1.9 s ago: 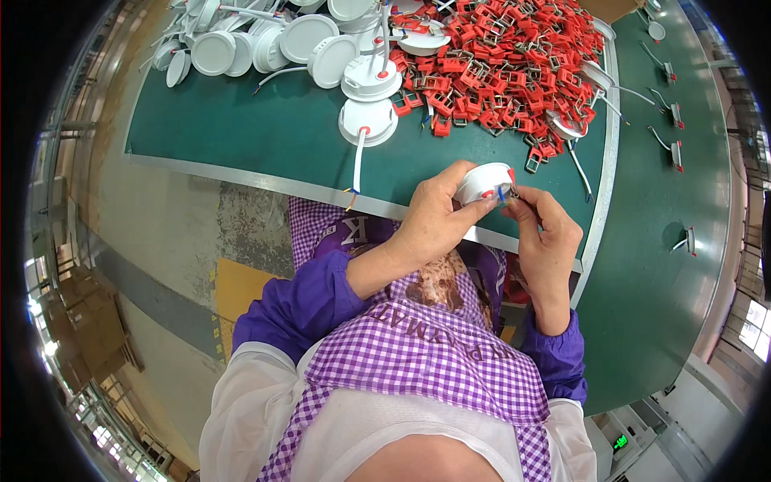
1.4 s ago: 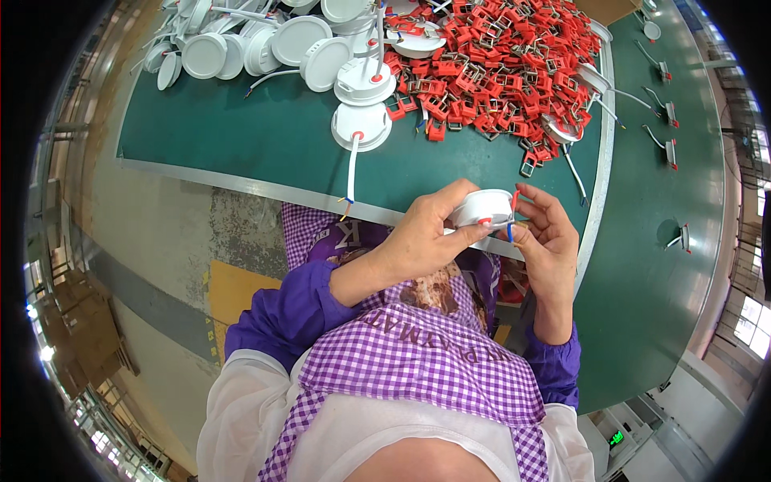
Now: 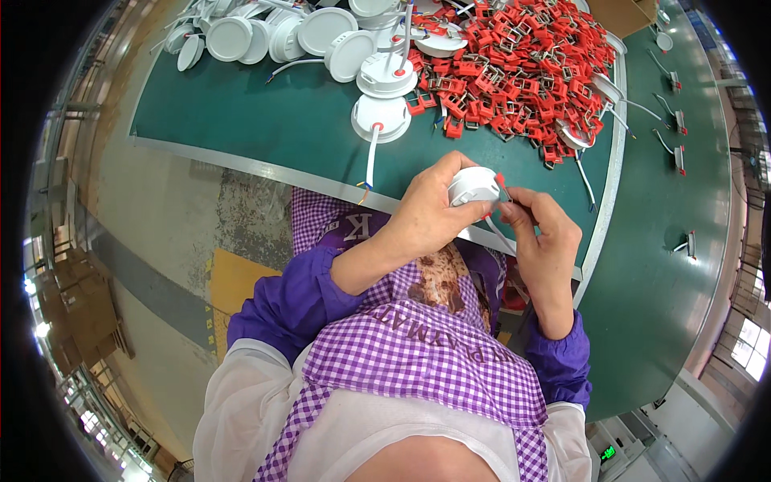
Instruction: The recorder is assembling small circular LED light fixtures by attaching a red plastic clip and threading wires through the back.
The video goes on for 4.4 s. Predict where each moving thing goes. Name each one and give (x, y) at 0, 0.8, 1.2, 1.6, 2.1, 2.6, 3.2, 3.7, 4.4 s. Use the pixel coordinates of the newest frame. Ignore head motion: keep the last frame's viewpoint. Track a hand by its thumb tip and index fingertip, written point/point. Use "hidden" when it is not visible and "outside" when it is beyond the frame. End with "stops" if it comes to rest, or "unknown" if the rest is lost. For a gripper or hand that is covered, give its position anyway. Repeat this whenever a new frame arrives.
white round LED fixture with wire: (473, 188) (475, 203) (495, 209) (650, 226) (677, 226) stops
white round LED fixture with wire: (381, 117) (381, 117) (381, 117) (381, 117) (391, 116) (453, 176) (447, 164) (448, 154) (457, 171)
red plastic spring clip: (501, 184) (513, 198) (518, 196) (650, 205) hidden hidden hidden hidden hidden
red plastic spring clip: hidden hidden hidden hidden (511, 137) (488, 159) (502, 154) (486, 156) (496, 168)
left hand: (490, 207)/(483, 180) (493, 223)/(492, 195) (505, 232)/(505, 204) (400, 207)/(391, 195) (405, 135)/(379, 92) (461, 194)/(450, 137) (447, 170)/(437, 149) (454, 165)/(441, 137) (461, 186)/(456, 158)
right hand: (508, 205)/(512, 194) (504, 219)/(521, 189) (517, 215)/(521, 187) (635, 209)/(642, 198) (503, 142)/(514, 134) (493, 162)/(494, 163) (503, 163)/(507, 158) (485, 173)/(488, 163) (486, 186)/(500, 155)

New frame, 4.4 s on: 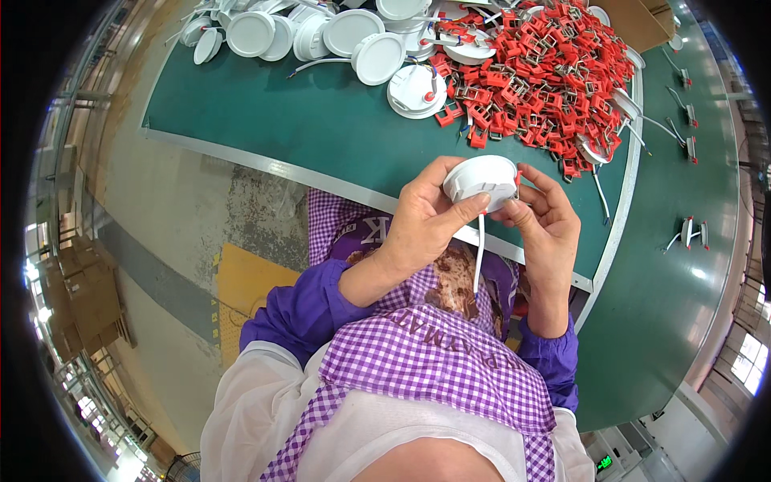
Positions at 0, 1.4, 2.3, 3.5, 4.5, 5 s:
white round LED fixture with wire: (482, 183) (471, 191) (471, 193) (483, 203) (681, 234) (681, 234)
white round LED fixture with wire: (417, 90) (417, 90) (417, 90) (417, 90) (425, 103) (411, 143)
red plastic spring clip: hidden (536, 170) (516, 185) (516, 192) hidden hidden
left hand: (486, 198)/(481, 170) (469, 189)/(473, 171) (484, 197)/(478, 180) (489, 221)/(486, 195) (434, 128)/(430, 79) (429, 164)/(412, 110)
right hand: (508, 198)/(522, 168) (538, 173)/(541, 172) (521, 189)/(527, 183) (508, 216)/(522, 182) (516, 152)/(515, 139) (506, 177)/(508, 158)

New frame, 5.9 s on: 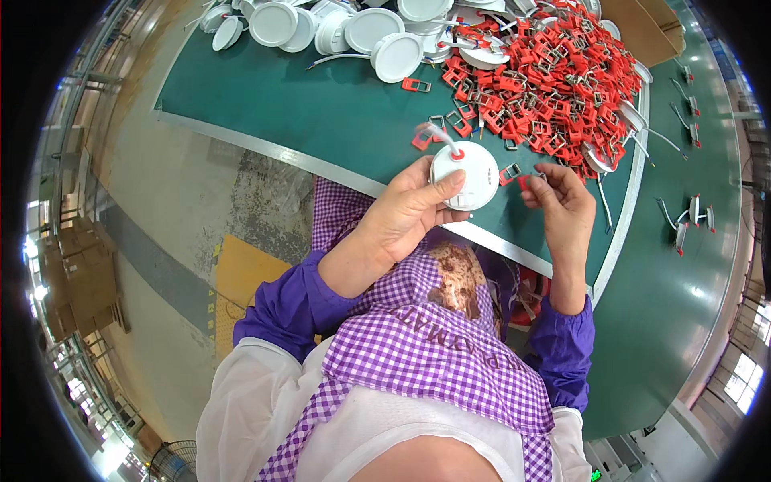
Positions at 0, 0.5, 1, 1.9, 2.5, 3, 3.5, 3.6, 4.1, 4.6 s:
white round LED fixture with wire: (465, 176) (470, 169) (472, 169) (464, 192) (458, 190) (471, 183) (470, 183) (468, 185) (493, 215) (677, 284)
red plastic spring clip: (528, 182) (503, 171) (505, 167) hidden hidden hidden hidden hidden hidden hidden
red plastic spring clip: (508, 175) (508, 175) (508, 175) (508, 175) (529, 170) (499, 178) (495, 174) (497, 173) (527, 199) hidden
left hand: (460, 174)/(463, 157) (480, 181)/(470, 154) (482, 189)/(476, 159) (459, 212)/(455, 174) (472, 204)/(470, 169) (484, 202)/(477, 175) (485, 203)/(482, 176) (485, 205)/(481, 179) (511, 237)/(511, 212) outside
right hand: (530, 178)/(533, 173) (507, 194)/(513, 181) (503, 188)/(509, 182) (499, 219)/(500, 199) (535, 186)/(538, 182) (510, 200)/(511, 189) (505, 197)/(508, 191) (507, 199)/(511, 193) (534, 228)/(536, 192) (671, 262)/(687, 252)

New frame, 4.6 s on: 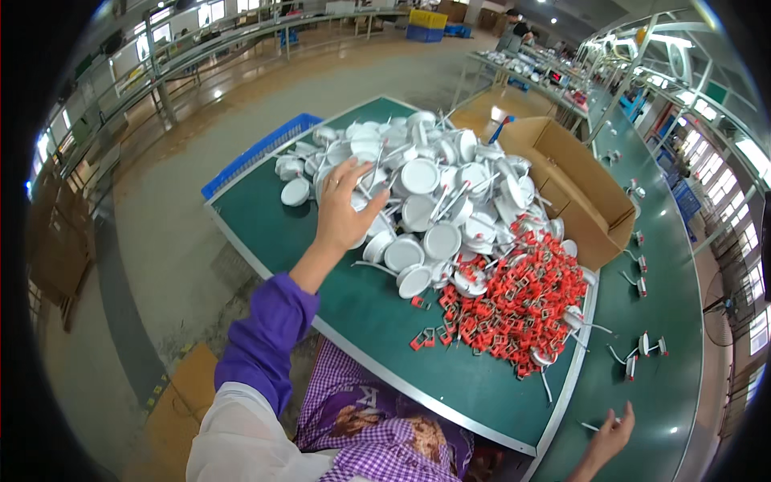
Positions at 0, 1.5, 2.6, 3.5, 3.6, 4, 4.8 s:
white round LED fixture with wire: (614, 424) (642, 394) stops
white round LED fixture with wire: hidden hidden (439, 200) (439, 223) (450, 272) (458, 358) (455, 356)
left hand: (389, 194)/(375, 166) (441, 227)/(437, 218) (416, 245)/(445, 228) (419, 243)/(450, 205) (461, 297)/(471, 266) (466, 364)/(472, 347) (462, 355)/(460, 341)
right hand: (611, 412)/(625, 400) (462, 352)/(467, 343) (475, 372)/(476, 364) (466, 360)/(469, 354) (473, 361)/(476, 356) (505, 356)/(500, 355) (497, 368)/(502, 369)

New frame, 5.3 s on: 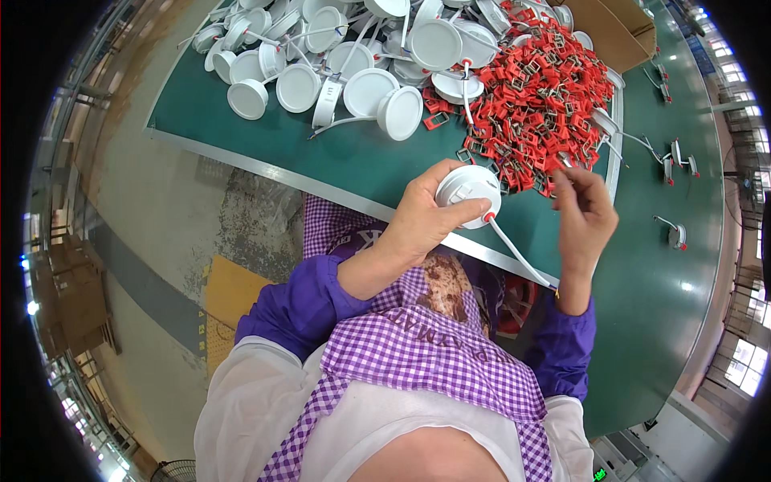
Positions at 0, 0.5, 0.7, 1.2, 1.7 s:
white round LED fixture with wire: (469, 196) (477, 195) (484, 201) (490, 225) (470, 244)
red plastic spring clip: (557, 166) (503, 189) (508, 193) (519, 215) (488, 231)
left hand: (489, 205)/(482, 178) (490, 209)/(487, 188) (494, 213)/(491, 190) (496, 242)/(494, 214) (481, 261)/(482, 226)
right hand: (557, 175)/(562, 173) (508, 211)/(511, 200) (511, 214)/(514, 205) (513, 233)/(530, 212) (488, 252)/(489, 220)

